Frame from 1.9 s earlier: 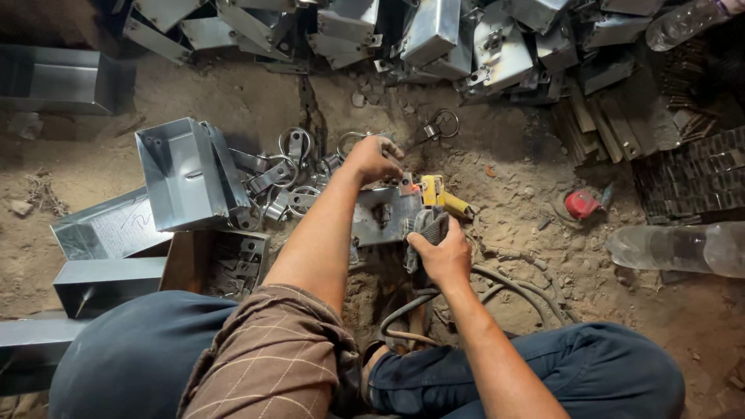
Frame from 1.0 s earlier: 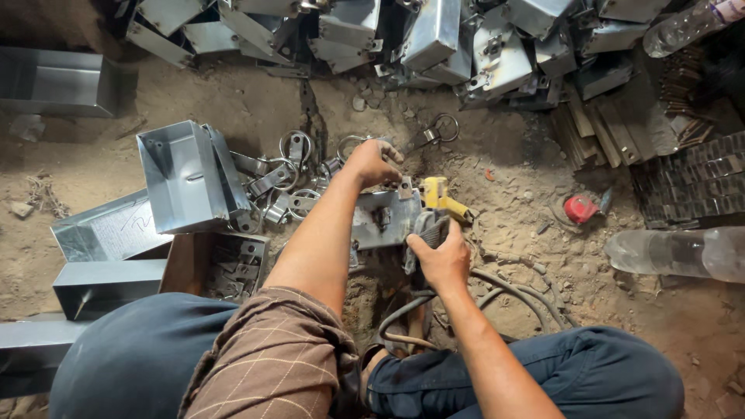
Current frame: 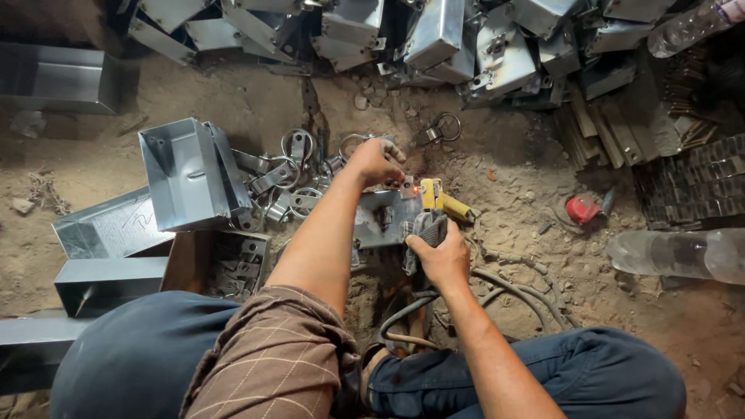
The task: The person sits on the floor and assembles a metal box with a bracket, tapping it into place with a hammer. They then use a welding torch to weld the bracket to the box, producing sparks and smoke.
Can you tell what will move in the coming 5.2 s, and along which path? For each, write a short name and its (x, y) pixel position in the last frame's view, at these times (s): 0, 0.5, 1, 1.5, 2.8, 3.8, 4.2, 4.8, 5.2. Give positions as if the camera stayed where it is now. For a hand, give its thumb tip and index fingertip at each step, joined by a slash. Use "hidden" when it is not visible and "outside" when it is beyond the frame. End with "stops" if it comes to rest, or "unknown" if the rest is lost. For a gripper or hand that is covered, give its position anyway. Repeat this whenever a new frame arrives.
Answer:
yellow welding electrode holder with cloth-wrapped handle: (431, 221) (432, 221) (441, 217) (440, 217) (443, 203) (443, 204) (447, 203) (455, 188) (453, 195)
left hand: (393, 175)/(399, 162) (398, 175)/(400, 164) (401, 173)/(401, 164) (406, 182)/(405, 164) (311, 146)/(312, 138) (303, 147)/(303, 136) (301, 149)/(299, 135) (292, 149)/(303, 132) (303, 149)/(304, 134)
right hand: (410, 240)/(433, 226) (410, 239)/(437, 209) (419, 231)/(438, 215) (417, 232)/(436, 214) (434, 228)/(453, 195) (435, 232)/(452, 191) (436, 234)/(450, 184) (442, 217)/(465, 185) (443, 222)/(466, 188)

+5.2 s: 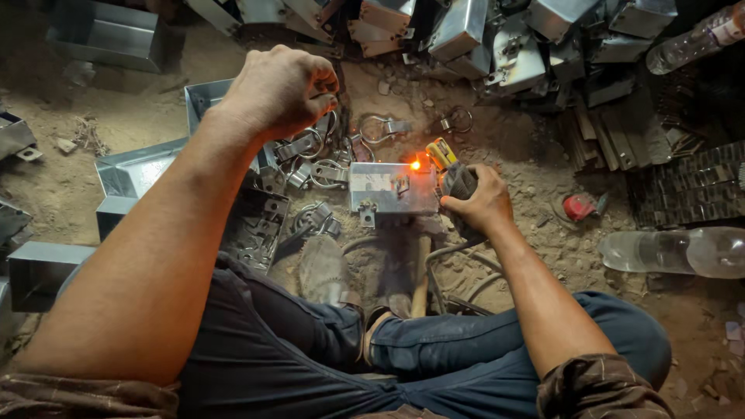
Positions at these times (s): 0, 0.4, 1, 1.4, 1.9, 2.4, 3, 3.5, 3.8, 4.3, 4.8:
yellow welding electrode holder with cloth-wrapped handle: (456, 177) (455, 181) (457, 191) (454, 193) (450, 195) (449, 193) (455, 195) (455, 193) (454, 192) (461, 180) (455, 190)
left hand: (329, 101)/(331, 90) (333, 107)/(332, 88) (331, 105)/(333, 92) (332, 109)/(333, 94) (326, 113)/(329, 101) (332, 114)/(332, 101) (329, 112)/(331, 99) (333, 111)/(332, 96) (333, 111)/(334, 94) (328, 115)/(328, 95) (331, 118)/(331, 98)
right hand: (445, 201)/(469, 172) (444, 203)/(465, 176) (449, 213)/(467, 183) (447, 215)/(465, 184) (442, 218)/(461, 187) (442, 215)/(460, 185) (441, 217)/(463, 184) (444, 215)/(457, 184) (445, 214)/(461, 183) (448, 201)/(470, 175) (444, 212)/(463, 184)

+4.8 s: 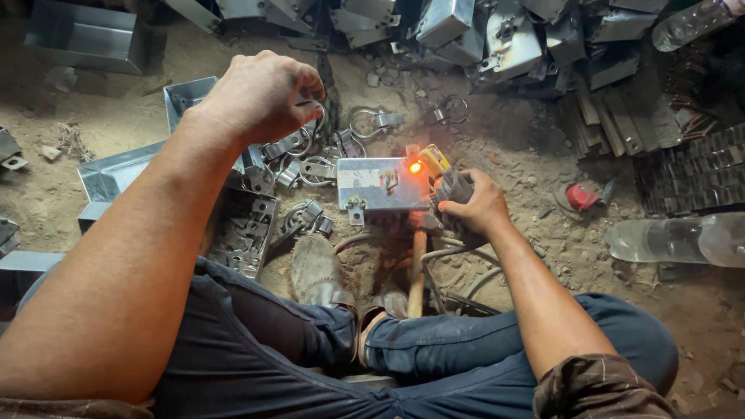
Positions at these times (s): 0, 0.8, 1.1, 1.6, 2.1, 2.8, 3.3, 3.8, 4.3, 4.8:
yellow welding electrode holder with cloth-wrapped handle: (452, 183) (452, 189) (455, 188) (468, 167) (449, 182) (447, 188) (446, 188) (463, 171) stops
right hand: (441, 206)/(460, 176) (441, 210)/(455, 176) (443, 206)/(457, 175) (453, 186)/(478, 160) (441, 205)/(457, 175) (440, 209)/(458, 176) (437, 212)/(449, 182) (454, 190)/(469, 168) (471, 185)/(459, 179) (476, 186)/(453, 185)

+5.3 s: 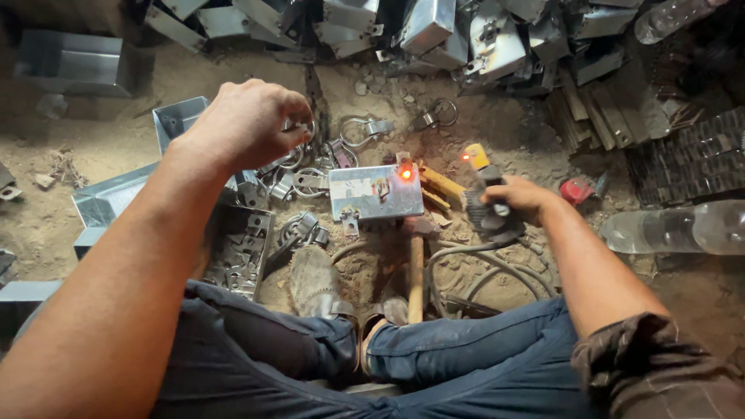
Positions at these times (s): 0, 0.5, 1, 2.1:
yellow welding electrode holder with cloth-wrapped handle: (488, 182) (482, 196) (467, 193) (486, 150)
left hand: (305, 138)/(305, 123) (316, 144)/(313, 127) (328, 157)/(326, 133) (300, 177)/(300, 145)
right hand: (485, 196)/(482, 193) (479, 204)/(493, 196) (469, 202)/(480, 191) (476, 168)/(489, 156)

